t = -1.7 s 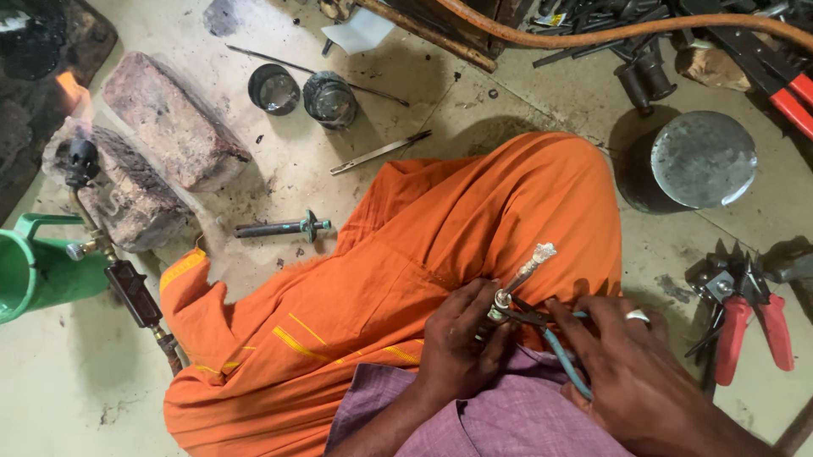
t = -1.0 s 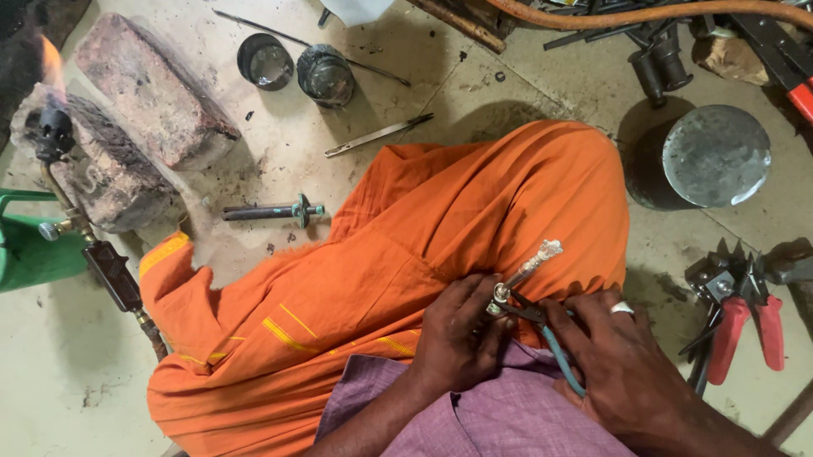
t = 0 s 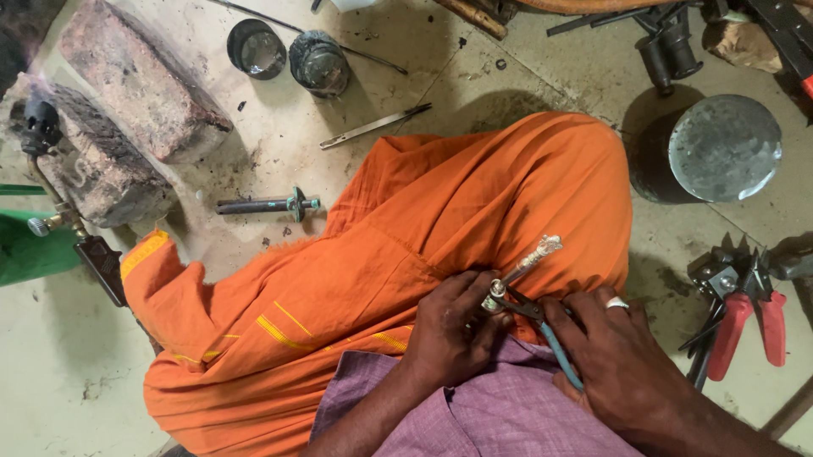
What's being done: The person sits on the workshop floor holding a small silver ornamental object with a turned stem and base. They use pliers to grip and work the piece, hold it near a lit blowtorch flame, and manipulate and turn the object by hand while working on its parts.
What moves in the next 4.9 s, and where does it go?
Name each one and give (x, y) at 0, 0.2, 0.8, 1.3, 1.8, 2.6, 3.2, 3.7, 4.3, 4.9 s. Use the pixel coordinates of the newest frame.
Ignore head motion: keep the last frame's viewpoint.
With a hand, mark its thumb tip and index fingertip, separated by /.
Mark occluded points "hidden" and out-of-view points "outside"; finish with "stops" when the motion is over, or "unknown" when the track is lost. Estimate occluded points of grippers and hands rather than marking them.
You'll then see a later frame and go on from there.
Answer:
small silver hand bell: (499, 288) (498, 289) (498, 287) (493, 284) (485, 327) (479, 375) (493, 380) (445, 343) (448, 342) (462, 325)
blue-handled pliers: (540, 317) (540, 319) (538, 319) (532, 313) (570, 301) hidden hidden hidden hidden hidden
left hand: (503, 317)/(496, 276) (503, 317)/(498, 277) (504, 316)/(499, 279) (502, 310)/(500, 281) (484, 345)/(483, 301) (503, 414)/(465, 364) (520, 419)/(468, 370) (460, 386)/(448, 317) (453, 392)/(450, 328) (456, 354)/(463, 314)
right hand: (556, 380)/(545, 300) (556, 379)/(546, 300) (554, 373)/(543, 299) (542, 371)/(538, 288) (582, 352)/(564, 296) (524, 390)/(492, 358) (546, 394)/(509, 347) (649, 274)/(658, 256) (628, 319)/(630, 273) (629, 306)/(631, 283)

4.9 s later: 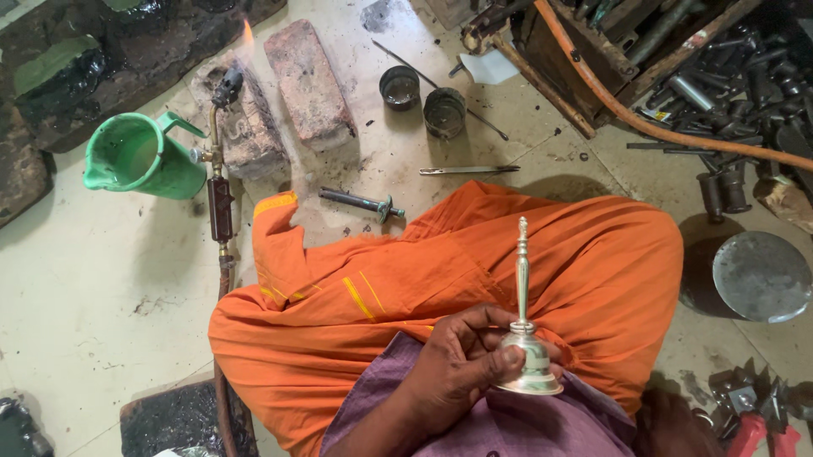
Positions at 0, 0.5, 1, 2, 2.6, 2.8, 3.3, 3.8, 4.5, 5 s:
small silver hand bell: (523, 335) (531, 338) (532, 353) (508, 333) (506, 326) (503, 324) (501, 324) (500, 324) (505, 321) (517, 310)
blue-handled pliers: hidden (715, 366) (657, 382) (545, 358) (544, 352) (541, 348) (533, 347) (532, 343) (529, 340) (548, 334)
left hand: (516, 353)/(523, 330) (514, 344)/(531, 339) (529, 387)/(536, 341) (512, 361)/(501, 318) (508, 353)/(497, 318) (507, 347)/(499, 320) (504, 347)/(497, 324) (503, 345)/(496, 322) (509, 343)/(497, 319) (526, 333)/(510, 310)
right hand: (640, 409)/(646, 389) (721, 388)/(711, 393) (662, 414)/(661, 392) (566, 428)/(570, 384) (566, 416)/(566, 371) (553, 400)/(559, 365) (540, 411)/(545, 368) (535, 408)/(551, 365) (520, 399)/(544, 365) (537, 389)/(559, 344)

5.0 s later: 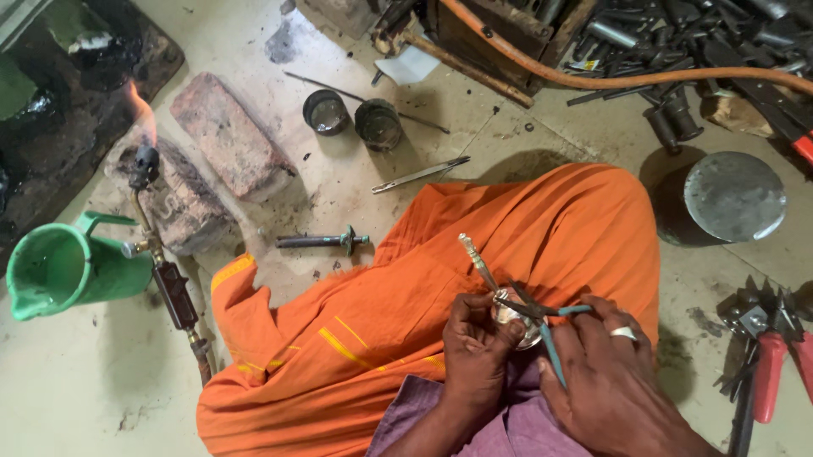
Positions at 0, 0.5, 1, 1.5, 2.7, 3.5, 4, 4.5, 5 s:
small silver hand bell: (504, 302) (508, 302) (508, 304) (522, 312) (547, 322) stops
blue-handled pliers: (541, 316) (540, 320) (540, 321) (567, 331) (580, 338) (577, 329) stops
left hand: (520, 323)/(497, 304) (529, 327)/(503, 307) (524, 324)/(500, 307) (529, 332)/(512, 308) (548, 345)/(538, 322) (551, 342)/(543, 321) (551, 340)/(545, 323) (553, 341)/(547, 325) (550, 339)/(543, 319)
right hand: (547, 374)/(555, 321) (540, 376)/(550, 322) (546, 366)/(556, 334) (587, 390)/(599, 349) (609, 394)/(599, 340) (603, 366)/(581, 302) stops

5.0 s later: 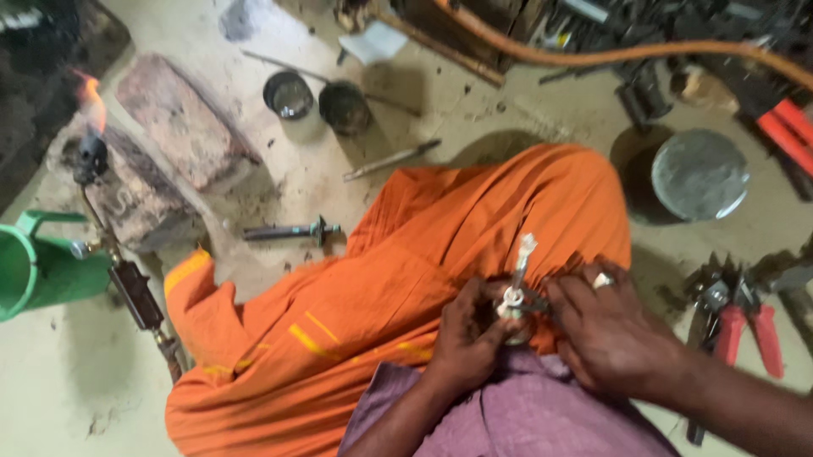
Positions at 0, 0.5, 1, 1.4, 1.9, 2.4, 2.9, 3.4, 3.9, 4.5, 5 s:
small silver hand bell: (513, 300) (497, 326) (466, 334) (458, 344) (463, 335) (461, 345) (463, 348) (467, 349) (466, 351) (468, 351) (459, 347)
blue-handled pliers: (541, 305) (595, 309) (583, 281) (621, 278) (504, 317) (480, 344) (489, 341) (476, 351) (472, 351) stops
left hand: (517, 319)/(510, 300) (482, 354)/(487, 320) (439, 354)/(463, 314) (442, 336)/(462, 333) (462, 316)/(473, 346) (456, 326)/(473, 352) (459, 332)/(474, 357) (463, 333)/(479, 360) (461, 334)/(477, 358) (464, 332)/(479, 360) (452, 323)/(470, 340)
right hand: (563, 339)/(546, 280) (614, 347)/(600, 302) (593, 310)/(576, 273) (627, 282)/(646, 269) (571, 314)/(547, 298) (548, 330)/(521, 317) (558, 332)/(518, 315) (532, 330)/(491, 299) (524, 334)/(489, 308) (531, 334)/(494, 307) (519, 332)/(473, 299)

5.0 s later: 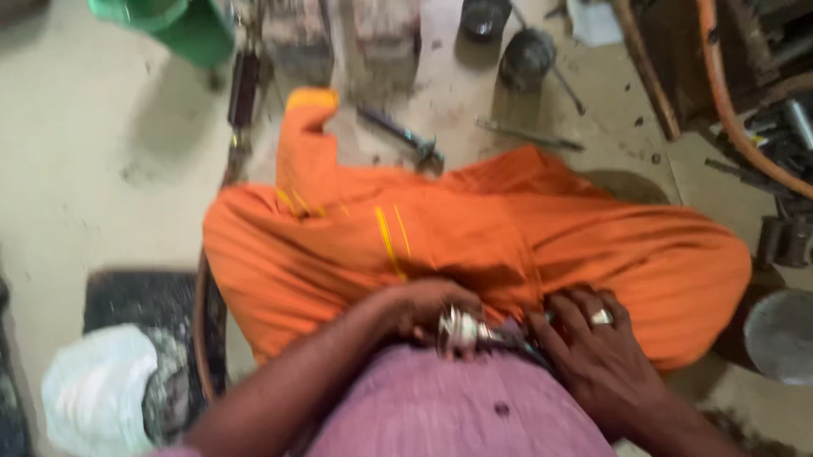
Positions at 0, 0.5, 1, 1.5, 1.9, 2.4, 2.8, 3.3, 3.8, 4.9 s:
small silver hand bell: (473, 331) (491, 320) (595, 379) (585, 389) (572, 390) (568, 371) (573, 383) (571, 386) (570, 395) (566, 399)
blue-handled pliers: (523, 340) (613, 361) (668, 372) stops
left hand: (481, 309)/(485, 333) (489, 304)/(505, 317) (566, 410)/(598, 364) (576, 416)/(606, 383) (560, 419)/(595, 361) (558, 416)/(571, 355) (558, 420)/(574, 372) (551, 424)/(567, 366) (553, 430)/(568, 372) (553, 434)/(568, 370)
right hand: (542, 356)/(524, 303) (635, 387)/(623, 342) (583, 336)/(602, 290) (548, 400)/(621, 308) (546, 399)/(606, 313) (553, 408)/(605, 366) (555, 413)/(578, 373) (568, 407)/(571, 346) (589, 407)/(559, 343) (593, 408)/(544, 333)

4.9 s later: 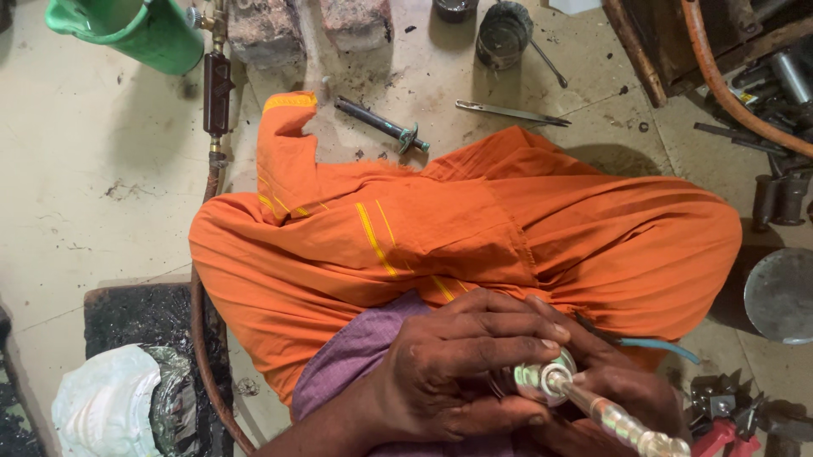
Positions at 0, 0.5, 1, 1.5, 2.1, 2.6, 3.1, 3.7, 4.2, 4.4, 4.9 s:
small silver hand bell: (555, 380) (539, 342) (464, 268) (453, 292) (462, 348) (463, 353) (463, 358) (461, 360) stops
blue-handled pliers: (645, 344) (645, 344) (645, 344) (648, 345) (584, 342) (551, 343) (544, 345) (554, 348) (542, 369) stops
left hand: (535, 417)/(544, 354) (518, 383)/(531, 303) (455, 307)/(462, 251) (445, 312)/(456, 271) (456, 371)/(471, 334) (452, 378)/(468, 336) (451, 381)/(465, 338) (451, 383)/(464, 344) (450, 387)/(460, 347) stops
right hand: (586, 384)/(536, 314) (600, 400)/(565, 303) (617, 276)/(632, 247) (654, 342)/(664, 343) (613, 376)/(623, 362) (582, 375)/(581, 350) (581, 394)/(574, 358) (596, 397)/(580, 359) (584, 404)/(549, 328) (589, 400)/(549, 336) (589, 402)/(550, 338)

